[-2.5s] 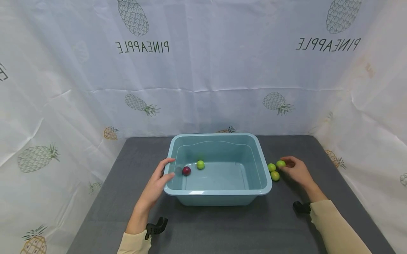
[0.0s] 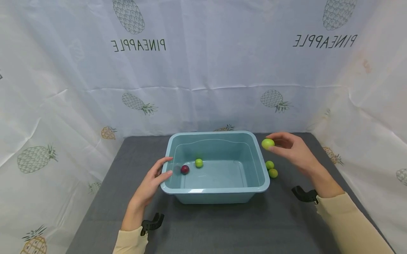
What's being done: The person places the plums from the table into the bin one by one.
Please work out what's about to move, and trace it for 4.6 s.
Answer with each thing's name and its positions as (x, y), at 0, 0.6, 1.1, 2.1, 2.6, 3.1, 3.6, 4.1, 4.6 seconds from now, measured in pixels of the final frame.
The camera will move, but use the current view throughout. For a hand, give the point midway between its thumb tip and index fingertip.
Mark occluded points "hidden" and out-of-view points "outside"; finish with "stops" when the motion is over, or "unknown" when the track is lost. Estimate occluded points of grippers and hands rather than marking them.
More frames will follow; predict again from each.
green plum: (268, 144) (260, 144) (249, 140) (224, 137) (219, 140) (216, 142) (212, 150) (209, 155) (207, 159)
right hand: (269, 144) (259, 144) (249, 143) (228, 143) (222, 145) (217, 146) (207, 153) (205, 158) (204, 162)

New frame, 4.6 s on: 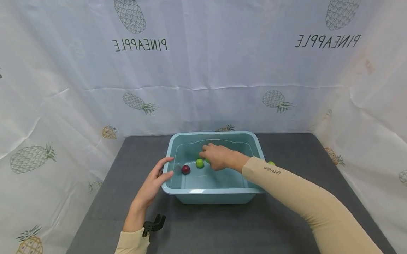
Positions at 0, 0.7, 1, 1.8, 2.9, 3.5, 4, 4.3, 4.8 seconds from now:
green plum: (208, 161) (199, 171) stops
right hand: (205, 162) (207, 156) (210, 151) (235, 140) (272, 150) (276, 160) (278, 166) (277, 170) (276, 174)

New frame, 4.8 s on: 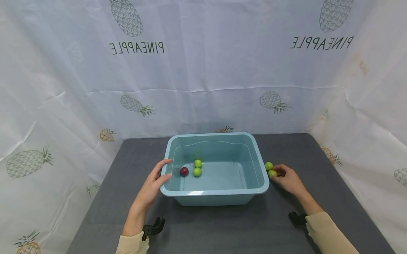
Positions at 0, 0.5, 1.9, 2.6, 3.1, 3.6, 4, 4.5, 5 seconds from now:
green plum: (272, 174) (273, 174) (271, 160) (267, 151) (264, 149) (260, 146) (255, 144) (247, 144) (241, 145)
right hand: (275, 174) (275, 174) (272, 160) (268, 151) (265, 149) (261, 147) (256, 145) (246, 146) (239, 148)

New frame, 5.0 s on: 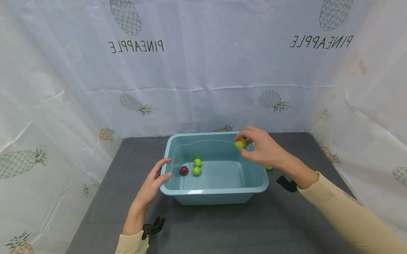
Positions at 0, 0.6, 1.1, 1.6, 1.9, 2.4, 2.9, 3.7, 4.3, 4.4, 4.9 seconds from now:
green plum: (240, 144) (232, 145) (225, 144) (216, 141) (212, 140) (205, 150) hidden hidden (234, 174) stops
right hand: (239, 147) (231, 151) (226, 150) (217, 146) (210, 145) (204, 154) (201, 160) (202, 164) (200, 161) (201, 160) (199, 149)

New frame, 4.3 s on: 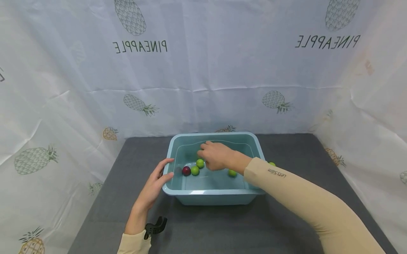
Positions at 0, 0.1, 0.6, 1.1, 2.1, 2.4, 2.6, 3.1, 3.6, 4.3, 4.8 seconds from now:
right hand: (203, 162) (203, 160) (202, 150) (214, 152) (249, 146) (259, 145) (265, 144) (273, 147) (275, 153) (274, 160) (273, 165)

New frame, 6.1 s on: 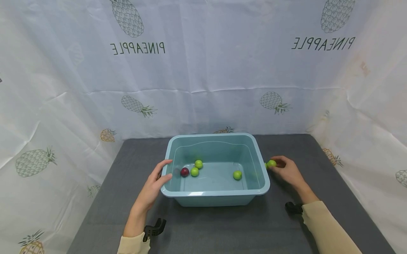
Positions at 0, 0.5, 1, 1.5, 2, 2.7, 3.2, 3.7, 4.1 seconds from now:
green plum: (272, 164) (272, 162) (274, 157) (272, 153) (270, 148) (263, 145) (255, 146) (246, 144) (236, 142)
right hand: (274, 164) (274, 161) (275, 157) (273, 152) (271, 148) (264, 145) (254, 147) (245, 147) (235, 146)

